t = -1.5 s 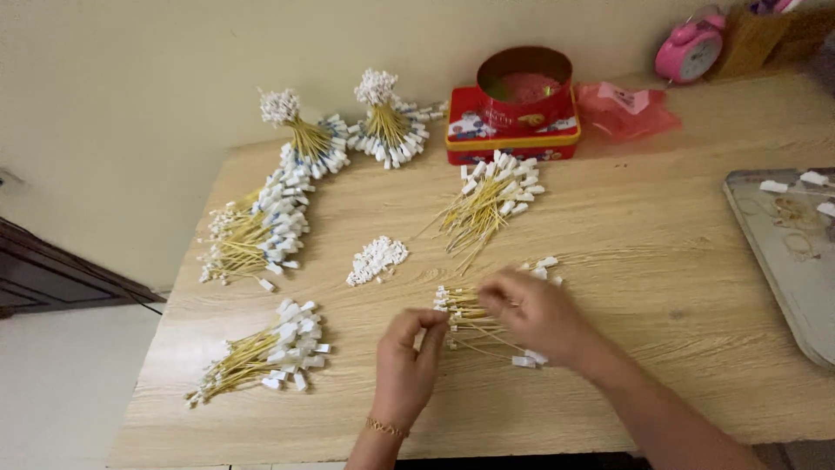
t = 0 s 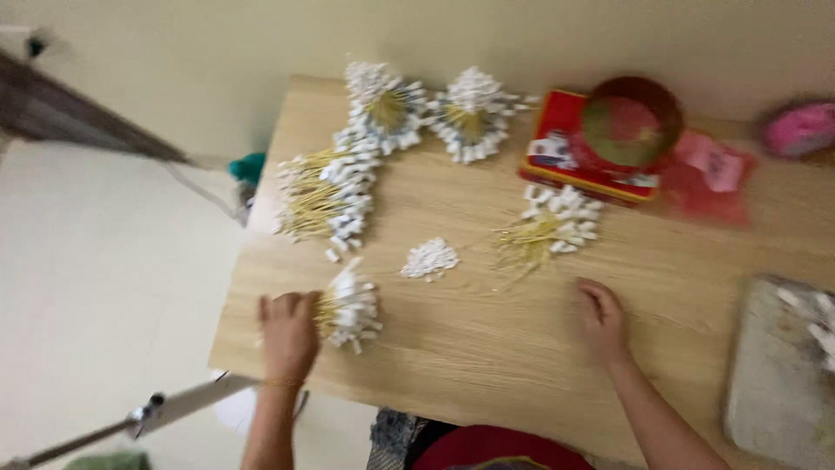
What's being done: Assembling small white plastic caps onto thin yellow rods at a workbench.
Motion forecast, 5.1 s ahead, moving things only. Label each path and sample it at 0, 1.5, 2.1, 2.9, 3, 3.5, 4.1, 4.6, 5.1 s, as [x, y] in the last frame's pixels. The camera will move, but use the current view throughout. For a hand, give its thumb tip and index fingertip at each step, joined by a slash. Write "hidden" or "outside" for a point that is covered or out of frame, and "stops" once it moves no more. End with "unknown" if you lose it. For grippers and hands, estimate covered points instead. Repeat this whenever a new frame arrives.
loose bunch of yellow rods with one white end: [548, 230] [567, 275] [586, 292] stops
thin yellow rod with white end: hidden hidden [588, 292] [561, 339] [550, 339] [547, 342] [543, 336] [537, 343] [529, 331]
left hand: [306, 317]/[317, 295] [500, 332]/[510, 309] [548, 309]/[547, 280] [521, 340]/[520, 337] [520, 339]/[521, 333] [516, 339]/[521, 331] [499, 328]/[511, 321] [507, 334]/[512, 329] [458, 318]/[457, 315]
right hand: [583, 296]/[580, 285] [556, 255]/[556, 245] [579, 295]/[575, 280] [545, 353]/[552, 333] [539, 345]/[542, 333] [542, 346]/[537, 340] [537, 335]/[535, 332] [530, 343]/[529, 343] [519, 336]/[523, 337]

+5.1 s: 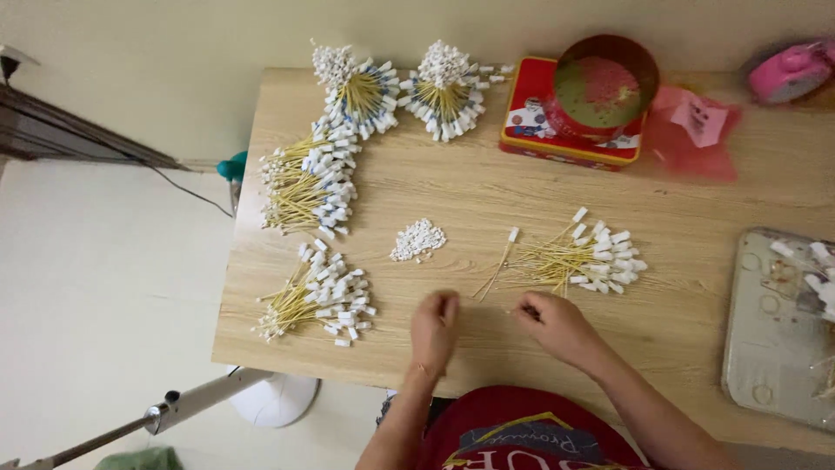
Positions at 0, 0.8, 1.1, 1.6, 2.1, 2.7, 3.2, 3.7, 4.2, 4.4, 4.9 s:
thin yellow rod with white end: [524, 311] [518, 294] [523, 311] [520, 327] [521, 329] [512, 321] [518, 327] [511, 339] stops
thin yellow rod with white end: [500, 265] [500, 265] [500, 265] [500, 265] [500, 265] [500, 265] [500, 265] [511, 267] [517, 292] [535, 292] [518, 319]
small white plastic cap: hidden [473, 290] [499, 305] [500, 318] [503, 322] [496, 316] [481, 328] [470, 338] stops
left hand: [454, 299]/[453, 296] [469, 286]/[469, 278] [491, 316]/[498, 303] [495, 332]/[499, 321] [496, 333]/[501, 323] [492, 325]/[498, 318] [486, 287]/[479, 282] [482, 283]/[475, 280] [515, 317]/[513, 305] [498, 323]/[503, 320] [499, 337]/[498, 328]
right hand: [515, 316]/[519, 318] [512, 299]/[514, 305] [527, 320]/[527, 322] [524, 346]/[527, 342] [524, 347]/[533, 342] [510, 333]/[514, 332] [496, 332]/[498, 327] [539, 268]/[546, 250] [527, 302]/[522, 284] [558, 301]/[558, 282] [510, 343]/[510, 326]

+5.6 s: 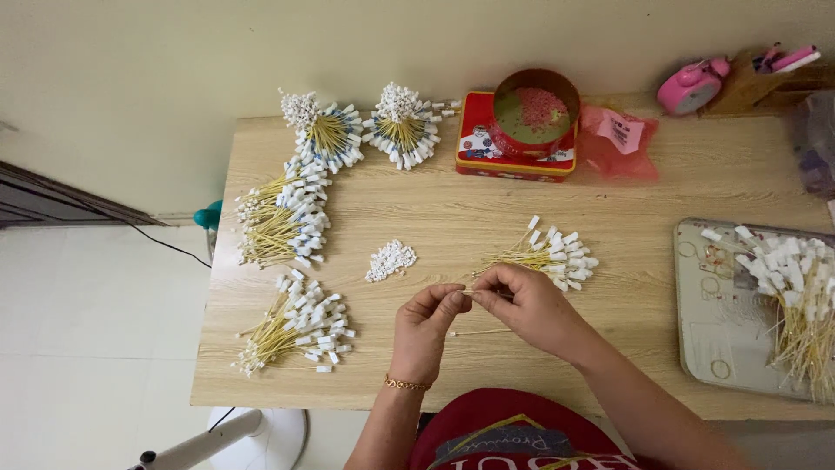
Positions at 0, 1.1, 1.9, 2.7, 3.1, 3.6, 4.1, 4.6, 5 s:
thin yellow rod with white end: [485, 292] [491, 295] [487, 285] [487, 300] [487, 303] [487, 301] [488, 298] [488, 316] [489, 310]
small white plastic cap: hidden hidden [456, 279] [466, 299] [469, 302] [472, 299] [471, 298] [472, 318] [451, 322]
left hand: [459, 297]/[463, 291] [411, 273]/[405, 269] [447, 281]/[453, 272] [457, 302]/[461, 296] [459, 305]/[465, 295] [465, 305]/[470, 297] [468, 304]/[472, 298] [465, 324]/[469, 320] [442, 325]/[443, 312]
right hand: [477, 295]/[475, 294] [479, 292]/[483, 297] [479, 286]/[481, 288] [479, 302]/[485, 303] [482, 308]/[486, 305] [482, 304]/[489, 301] [479, 299]/[484, 300] [479, 319]/[486, 320] [535, 226]/[523, 212]

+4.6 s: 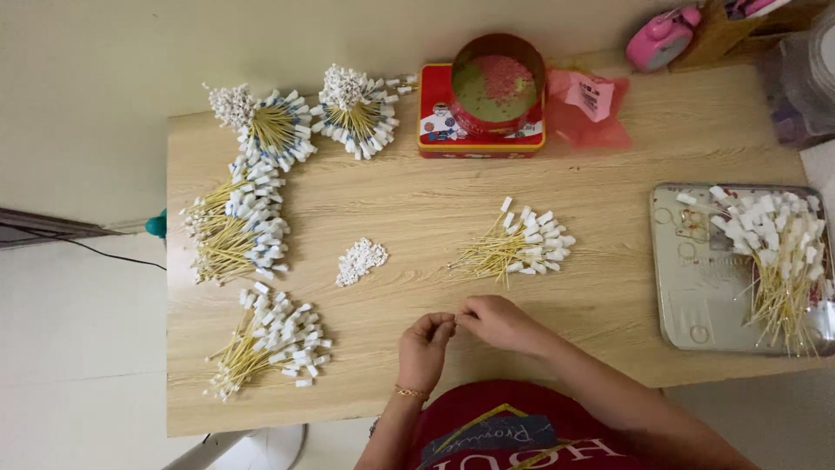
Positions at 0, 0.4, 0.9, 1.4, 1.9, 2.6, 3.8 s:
thin yellow rod with white end: [492, 230] [492, 232] [486, 222] [498, 245] [470, 291] [459, 300] [458, 299]
small white plastic cap: [454, 317] [433, 324] hidden hidden hidden hidden hidden
left hand: [448, 325]/[452, 321] [424, 328]/[424, 314] [428, 294]/[423, 276] [468, 277]/[462, 240] [465, 292]/[471, 291] [442, 307]/[440, 301] [433, 299]/[431, 294]
right hand: [461, 320]/[468, 319] [510, 211]/[497, 197] [521, 210]/[516, 201] [519, 227]/[520, 220] [489, 297]/[496, 298] [455, 306]/[453, 289] [454, 305]/[454, 293]

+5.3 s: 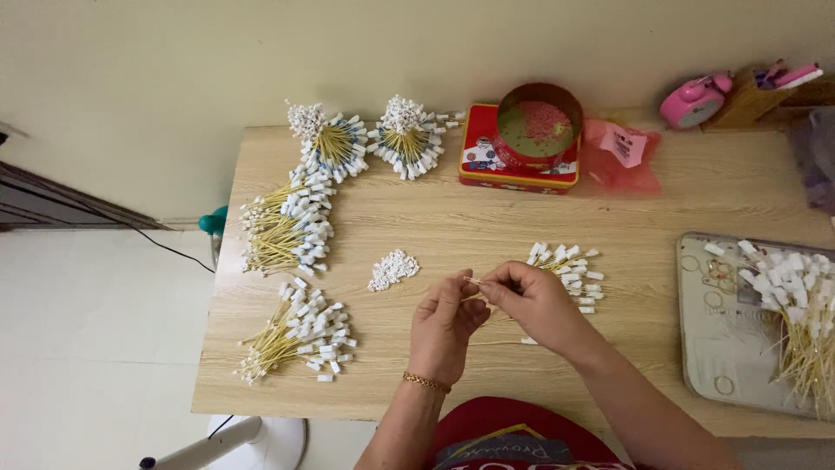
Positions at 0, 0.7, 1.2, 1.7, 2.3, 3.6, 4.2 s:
thin yellow rod with white end: [491, 286] [491, 290] [490, 297] [487, 300] [497, 324] [487, 305] [490, 313]
small white plastic cap: [471, 279] [472, 284] hidden hidden hidden [465, 303] [476, 311]
left hand: [448, 282]/[467, 276] [458, 287]/[467, 289] [462, 296]/[470, 297] [460, 300]/[472, 303] [447, 313]/[454, 314] [458, 306]/[460, 298] [466, 314]/[472, 308]
right hand: [486, 287]/[483, 289] [484, 293]/[485, 291] [484, 300]/[485, 297] [481, 299]/[479, 301] [483, 320]/[491, 321] [478, 307]/[480, 310] [486, 314]/[492, 316]

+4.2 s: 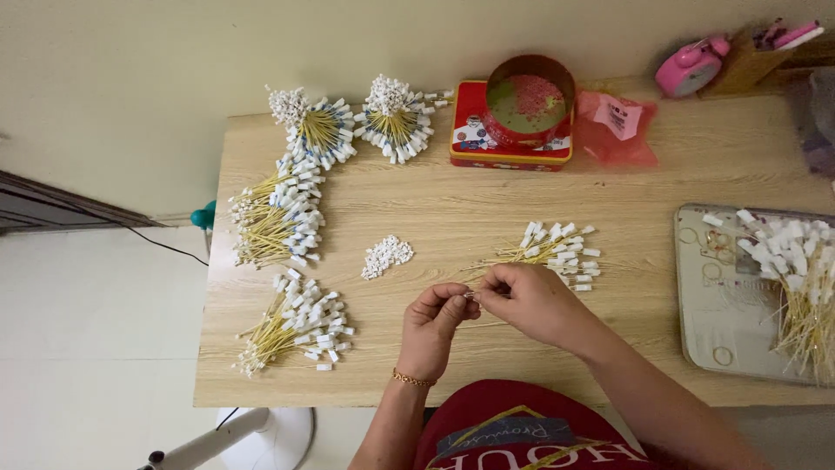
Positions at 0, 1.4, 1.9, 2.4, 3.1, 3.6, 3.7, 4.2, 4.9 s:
thin yellow rod with white end: [487, 296] [473, 319] stops
thin yellow rod with white end: hidden hidden [501, 255] [497, 234] [510, 262] [482, 287] [482, 286] [477, 286] [495, 282]
left hand: [461, 298]/[466, 292] [455, 315]/[459, 310] [434, 327]/[440, 317] [449, 299]/[444, 279] [457, 289]/[457, 291] [452, 295]/[464, 295] [443, 291]/[461, 293] [452, 291]/[458, 292] [401, 273]/[398, 271]
right hand: [479, 297]/[486, 299] [511, 269]/[513, 269] [527, 245]/[522, 236] [524, 226]/[524, 217] [556, 253]/[548, 240] [476, 294]/[476, 287] [476, 289]/[476, 287] [472, 288]/[474, 295] [487, 284]/[489, 289]

